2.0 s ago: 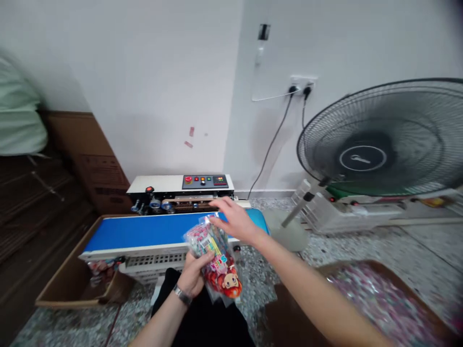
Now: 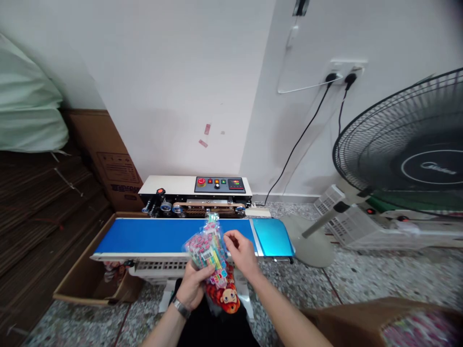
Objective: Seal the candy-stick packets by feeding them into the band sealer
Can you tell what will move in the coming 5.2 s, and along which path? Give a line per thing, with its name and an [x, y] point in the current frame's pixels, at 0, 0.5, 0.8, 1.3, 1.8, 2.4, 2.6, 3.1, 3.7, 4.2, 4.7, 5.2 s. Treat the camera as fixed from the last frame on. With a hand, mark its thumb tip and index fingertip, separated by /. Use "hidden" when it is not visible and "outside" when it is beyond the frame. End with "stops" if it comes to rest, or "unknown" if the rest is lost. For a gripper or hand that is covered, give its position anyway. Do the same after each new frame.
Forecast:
bunch of candy-stick packets: [215, 269] [216, 266] [217, 263] [209, 257] [208, 262] [212, 265] [212, 265] [211, 256] [205, 261] [209, 256] stops
candy-stick packet: hidden [221, 239] [228, 238] [246, 231] [223, 228] [197, 223] [197, 223] [197, 223] hidden hidden hidden hidden
candy-stick packet: hidden hidden hidden hidden hidden [255, 231] [253, 228] [212, 219] [212, 219] [212, 219] hidden hidden
candy-stick packet: hidden hidden hidden hidden hidden hidden hidden hidden [256, 230] [221, 227] stops
candy-stick packet: hidden hidden hidden hidden hidden hidden hidden hidden hidden hidden [256, 231] [226, 227]
left hand: [214, 265]/[212, 251] [216, 262]/[210, 248] [215, 258]/[210, 242] [207, 254]/[201, 241] [206, 259]/[200, 244] [212, 260]/[206, 250] [211, 260]/[206, 249] [213, 250]/[209, 240] [207, 253]/[201, 240] [212, 249]/[206, 238] [209, 250]/[201, 238] [212, 249]/[204, 236]
right hand: [225, 239]/[224, 240] [233, 236]/[228, 232] [238, 226]/[235, 226] [257, 220]/[254, 219] unknown

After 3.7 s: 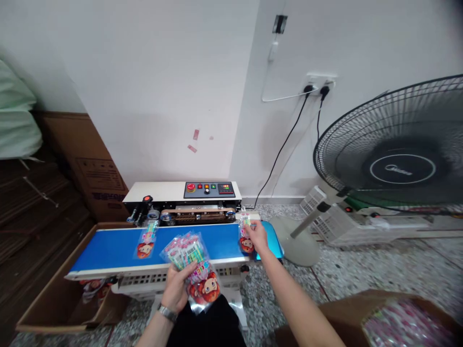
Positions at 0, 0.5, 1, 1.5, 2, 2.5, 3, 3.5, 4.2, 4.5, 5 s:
bunch of candy-stick packets: [195, 271] [198, 266] [197, 270] [199, 268] [197, 269] [198, 270] [197, 273] [200, 271] [201, 274] [200, 274] [203, 264]
candy-stick packet: [245, 234] [210, 234] [210, 234] [210, 234] hidden hidden hidden hidden hidden hidden hidden
candy-stick packet: hidden hidden [245, 236] [216, 233] [216, 233] [216, 233] hidden hidden hidden hidden hidden
candy-stick packet: hidden hidden hidden hidden [234, 245] [228, 234] [187, 230] [187, 230] hidden hidden hidden
candy-stick packet: hidden hidden hidden hidden hidden hidden [238, 240] [227, 234] [166, 237] stops
candy-stick packet: hidden hidden hidden hidden hidden hidden hidden hidden [244, 239] [241, 233] [201, 228]
left hand: [196, 262]/[190, 248] [201, 258]/[195, 246] [198, 259]/[190, 247] [202, 258]/[193, 244] [200, 259]/[192, 247] [200, 259]/[192, 246] [202, 262]/[195, 249] [204, 261]/[197, 247] [207, 262]/[202, 248] [206, 263]/[202, 251] [203, 254]/[201, 244]
right hand: [244, 223]/[247, 223] [209, 260]/[211, 244] [242, 228]/[246, 224] [214, 243]/[215, 237] [241, 229]/[238, 231] [231, 222]/[229, 219] [242, 224]/[239, 227] [229, 222]/[227, 221] [249, 226]/[247, 228] [246, 219]/[244, 221] [208, 260]/[210, 243]

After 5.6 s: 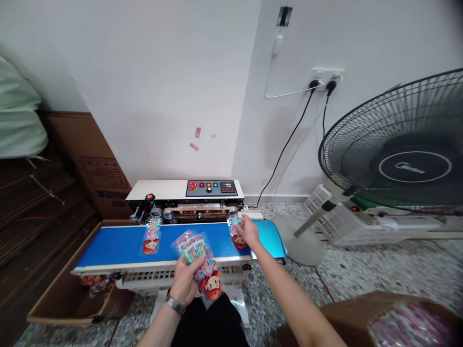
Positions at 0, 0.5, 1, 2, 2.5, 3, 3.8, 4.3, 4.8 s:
bunch of candy-stick packets: [201, 266] [204, 267] [203, 268] [204, 264] [203, 262] [202, 264] [205, 267] [210, 259] hidden
candy-stick packet: [237, 231] [196, 226] [196, 226] hidden hidden hidden hidden hidden hidden
candy-stick packet: hidden [222, 249] [237, 231] [154, 236] [154, 236] hidden hidden hidden hidden
candy-stick packet: hidden hidden hidden [243, 231] [201, 227] [201, 227] hidden hidden hidden
candy-stick packet: hidden hidden hidden hidden [225, 250] [236, 232] [167, 237] [167, 237] hidden
candy-stick packet: hidden hidden hidden hidden hidden hidden [249, 232] [212, 229] [212, 229]
left hand: [205, 255]/[201, 245] [205, 251]/[205, 244] [206, 254]/[204, 247] [204, 253]/[202, 246] [207, 251]/[206, 245] [205, 252]/[204, 248] [207, 254]/[206, 248] [203, 245]/[208, 242] [198, 253]/[201, 248]
right hand: [237, 225]/[240, 216] [225, 239]/[226, 239] [242, 222]/[241, 220] [241, 221]/[244, 217] [226, 241]/[226, 239] [236, 223]/[238, 218] [255, 224]/[253, 225] [212, 256]/[210, 240] [244, 224]/[248, 221]

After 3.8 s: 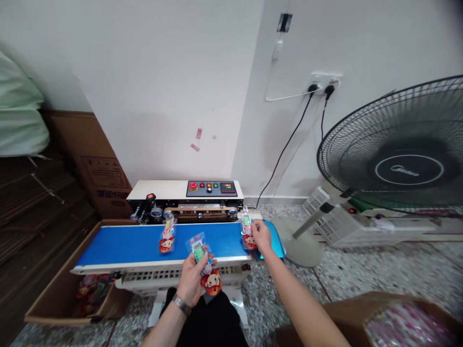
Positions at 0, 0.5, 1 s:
candy-stick packet: [248, 232] [212, 229] [212, 229]
left hand: [207, 253]/[206, 248] [203, 244]/[208, 241] [197, 253]/[201, 248]
right hand: [254, 224]/[251, 226] [211, 256]/[210, 240] [243, 224]/[246, 221]

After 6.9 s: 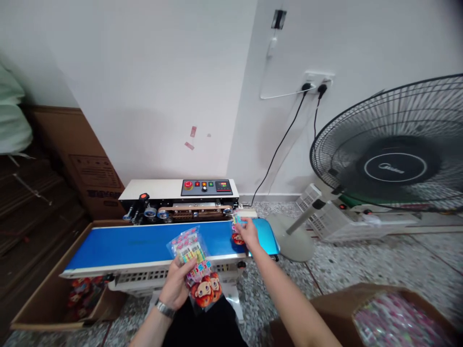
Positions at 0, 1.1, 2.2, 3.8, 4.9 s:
bunch of candy-stick packets: [196, 269] [202, 264] [180, 281] [180, 281] [212, 271]
candy-stick packet: hidden [224, 232] [121, 238] hidden hidden
left hand: [197, 258]/[194, 246] [202, 250]/[198, 239] [178, 282]/[182, 270] [180, 283]/[183, 276] [217, 265]/[209, 248]

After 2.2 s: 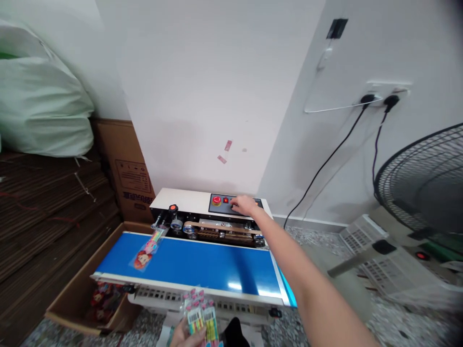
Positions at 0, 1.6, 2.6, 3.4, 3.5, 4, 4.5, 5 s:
bunch of candy-stick packets: [202, 318] [203, 321] [245, 322] [238, 323] [238, 322] [240, 307] [238, 311] [244, 303]
candy-stick packet: hidden hidden hidden hidden [270, 264] [225, 254] stops
candy-stick packet: hidden hidden hidden hidden hidden [264, 303] [266, 262] [217, 262]
left hand: [202, 322]/[204, 302] [204, 325]/[206, 312] [254, 317]/[241, 287] [242, 304]/[232, 288] [242, 303]/[231, 287] [247, 294]/[239, 280] [244, 295]/[236, 283] [245, 293]/[240, 280]
right hand: [234, 207]/[231, 206] [213, 199]/[218, 192] [260, 314]/[261, 283] unknown

